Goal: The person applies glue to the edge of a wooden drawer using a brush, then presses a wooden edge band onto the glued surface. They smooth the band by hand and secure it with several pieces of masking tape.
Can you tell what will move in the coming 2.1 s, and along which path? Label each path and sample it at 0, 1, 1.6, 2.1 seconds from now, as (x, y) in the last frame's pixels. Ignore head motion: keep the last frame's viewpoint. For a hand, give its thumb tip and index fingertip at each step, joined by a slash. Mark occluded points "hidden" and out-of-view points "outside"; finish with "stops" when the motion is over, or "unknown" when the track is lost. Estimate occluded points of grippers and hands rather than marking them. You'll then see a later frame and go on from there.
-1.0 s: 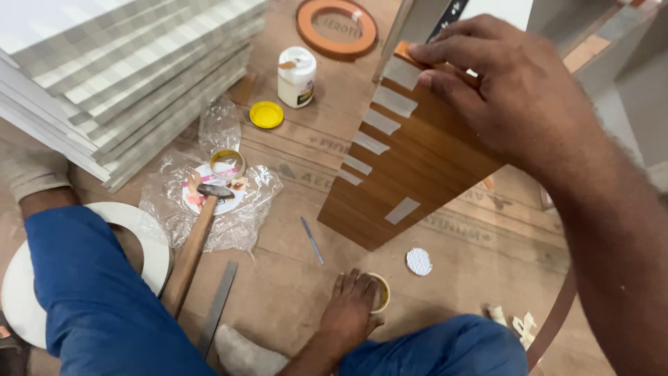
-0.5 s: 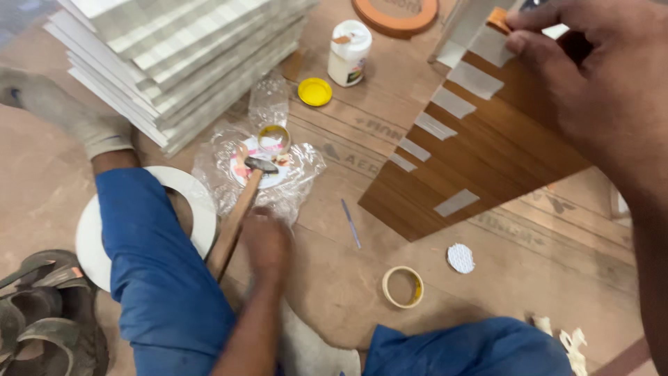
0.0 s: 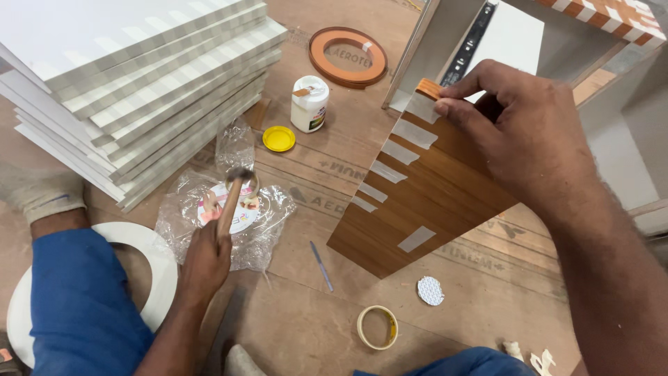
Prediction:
wooden-handled hammer: (221, 232) (356, 76) (301, 180) (297, 202)
left hand: (229, 232)/(216, 215) (335, 95)/(355, 59) (314, 152)/(325, 102) (326, 169)/(334, 114)
right hand: (444, 109)/(456, 102) (443, 114)/(464, 116) stops

